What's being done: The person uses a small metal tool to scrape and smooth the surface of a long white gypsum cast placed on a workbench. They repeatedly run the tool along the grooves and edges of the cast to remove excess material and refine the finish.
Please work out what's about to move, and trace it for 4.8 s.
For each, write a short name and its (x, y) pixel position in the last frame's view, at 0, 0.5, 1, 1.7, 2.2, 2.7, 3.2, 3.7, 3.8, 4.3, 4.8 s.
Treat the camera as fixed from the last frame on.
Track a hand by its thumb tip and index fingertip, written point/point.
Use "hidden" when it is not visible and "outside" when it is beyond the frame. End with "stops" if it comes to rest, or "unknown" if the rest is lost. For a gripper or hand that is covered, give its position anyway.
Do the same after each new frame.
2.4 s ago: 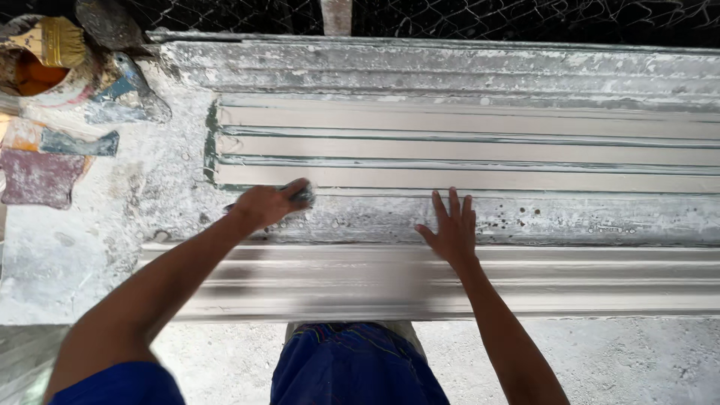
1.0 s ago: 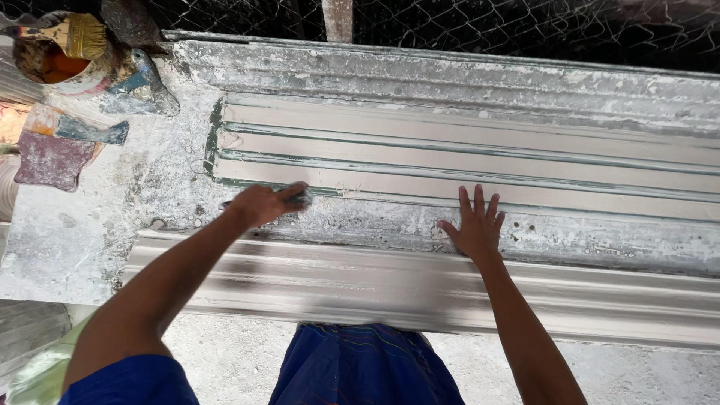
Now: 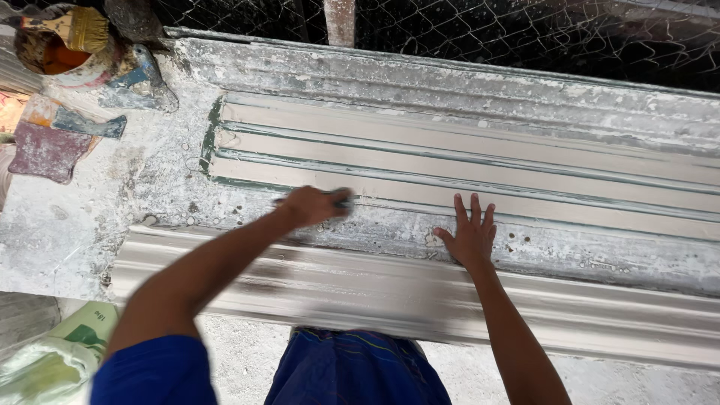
small metal scraper tool: (324, 200) (315, 195) (353, 199) (376, 204) (382, 201) (404, 198) (371, 203) (390, 206) (354, 203) (358, 205) (388, 214)
left hand: (328, 212)/(351, 211) (309, 205)/(342, 211) (366, 217)/(379, 209) (388, 214)/(402, 216) (388, 209)/(404, 208) (411, 209)/(422, 213) (376, 210)/(392, 215) (411, 219)/(403, 208) (366, 213)/(387, 212) (357, 211)/(387, 214) (391, 219)/(414, 222)
right hand: (432, 229)/(456, 195) (432, 230)/(458, 195) (433, 228)/(458, 193) (475, 232)/(505, 201) (480, 231)/(513, 202) (484, 227)/(519, 204) (484, 231)/(517, 208) (511, 230)/(533, 203) (522, 238)/(552, 207) (523, 244)/(555, 214) (526, 246)/(559, 217)

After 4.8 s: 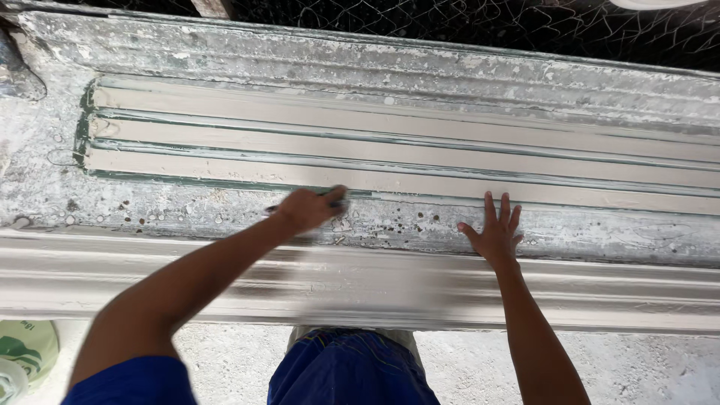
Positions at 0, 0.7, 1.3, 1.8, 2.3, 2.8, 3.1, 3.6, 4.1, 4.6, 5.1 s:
small metal scraper tool: (315, 204) (364, 197) (412, 198) (404, 198) (440, 200) (319, 212) (374, 210) (405, 213) (458, 218) (402, 208) (392, 205)
left hand: (319, 209)/(343, 210) (371, 210)/(386, 204) (411, 209)/(426, 206) (409, 209)/(425, 205) (453, 210)/(457, 195) (321, 219)/(326, 212) (378, 216)/(383, 207) (404, 221)/(408, 216) (452, 225)/(452, 222) (398, 216)/(429, 211) (395, 211)/(423, 211)
right hand: (457, 226)/(487, 194) (458, 224)/(489, 193) (459, 223)/(489, 191) (463, 223)/(494, 191) (462, 226)/(493, 193) (463, 224)/(495, 192) (462, 223)/(493, 192) (460, 225)/(492, 192) (505, 228)/(533, 194) (547, 226)/(573, 192) (547, 226)/(573, 192)

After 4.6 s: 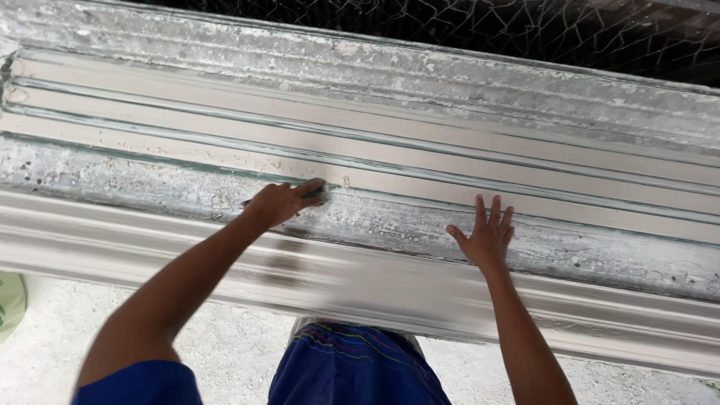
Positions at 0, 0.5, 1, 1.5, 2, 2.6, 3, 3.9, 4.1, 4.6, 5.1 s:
small metal scraper tool: (295, 196) (284, 192) (284, 188) (336, 202) (340, 205) (329, 201) (343, 203) (361, 211) (396, 216) (349, 198) (359, 191)
left hand: (290, 204)/(323, 202) (286, 198)/(317, 201) (306, 197)/(329, 197) (334, 210)/(358, 213) (346, 212)/(368, 211) (325, 207)/(356, 208) (341, 210)/(370, 209) (366, 217)/(370, 209) (392, 218)/(397, 215) (346, 204)/(374, 201) (352, 197)/(381, 200)

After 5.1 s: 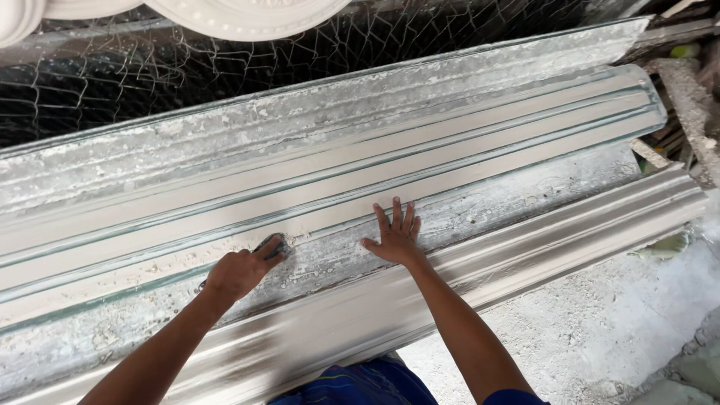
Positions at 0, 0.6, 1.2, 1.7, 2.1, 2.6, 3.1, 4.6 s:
small metal scraper tool: (257, 256) (265, 258) (291, 246) (307, 239) (325, 232) (267, 270) (353, 227) (349, 241)
left hand: (252, 266)/(282, 254) (261, 269)/(288, 257) (287, 259)/(316, 250) (308, 253)/(329, 245) (337, 245)/(345, 234) (267, 273)/(271, 265) (348, 233)/(353, 228) (344, 254)/(373, 240)
right hand: (362, 242)/(377, 204) (362, 244)/(377, 207) (361, 246)/(373, 208) (361, 247)/(371, 208) (361, 248)/(370, 206) (410, 226)/(412, 218) (401, 244)/(402, 236) (460, 216)/(483, 179)

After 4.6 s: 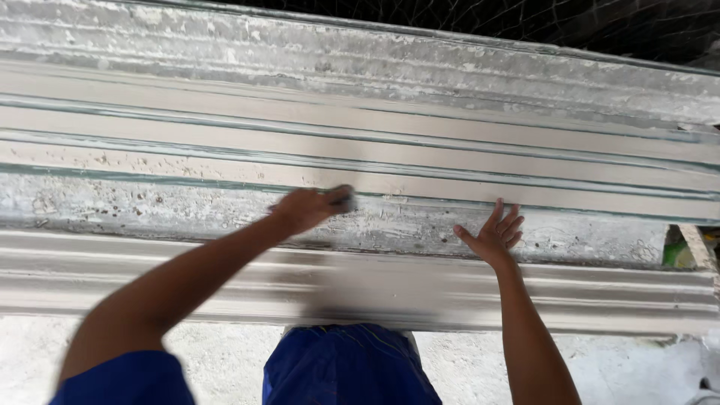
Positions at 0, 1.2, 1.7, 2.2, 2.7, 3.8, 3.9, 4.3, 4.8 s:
small metal scraper tool: (323, 201) (317, 228) (430, 227) (351, 211) (358, 208) (434, 211) (460, 211) (437, 217) (481, 219)
left hand: (311, 212)/(348, 212) (321, 234)/(324, 231) (430, 234)/(431, 227) (352, 223)/(387, 220) (360, 220)/(381, 219) (443, 221)/(469, 222) (457, 224)/(482, 224) (442, 225)/(471, 225) (483, 228)/(507, 231)
right hand: (456, 231)/(504, 204) (456, 234)/(504, 208) (463, 235)/(512, 208) (462, 234)/(513, 207) (461, 232)/(511, 205) (569, 242)/(611, 214) (596, 240)/(636, 214) (597, 239)/(641, 210) (602, 242)/(641, 215)

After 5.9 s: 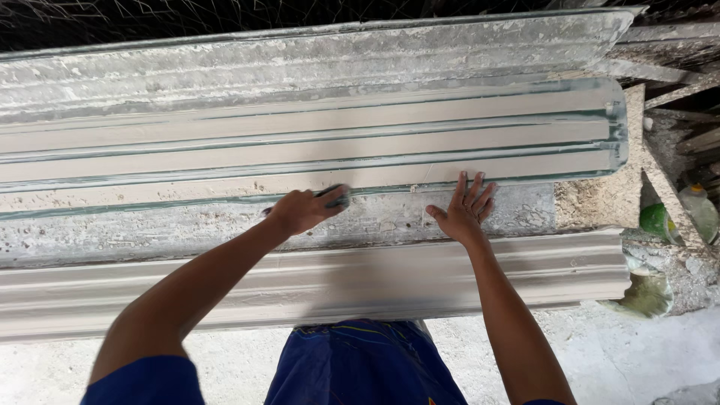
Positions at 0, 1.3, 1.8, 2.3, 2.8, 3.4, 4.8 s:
small metal scraper tool: (318, 199) (332, 209) (393, 203) (367, 197) (391, 198) (369, 198) (452, 219)
left hand: (324, 208)/(349, 208) (332, 215)/(340, 199) (392, 213)/(397, 201) (368, 209)/(387, 198) (398, 205)/(424, 201) (380, 204)/(406, 201) (454, 228)/(461, 217)
right hand: (427, 206)/(465, 174) (447, 210)/(460, 185) (490, 209)/(498, 187) (537, 194)/(559, 167) (521, 213)/(542, 174) (523, 215)/(545, 172) (570, 198)/(580, 178)

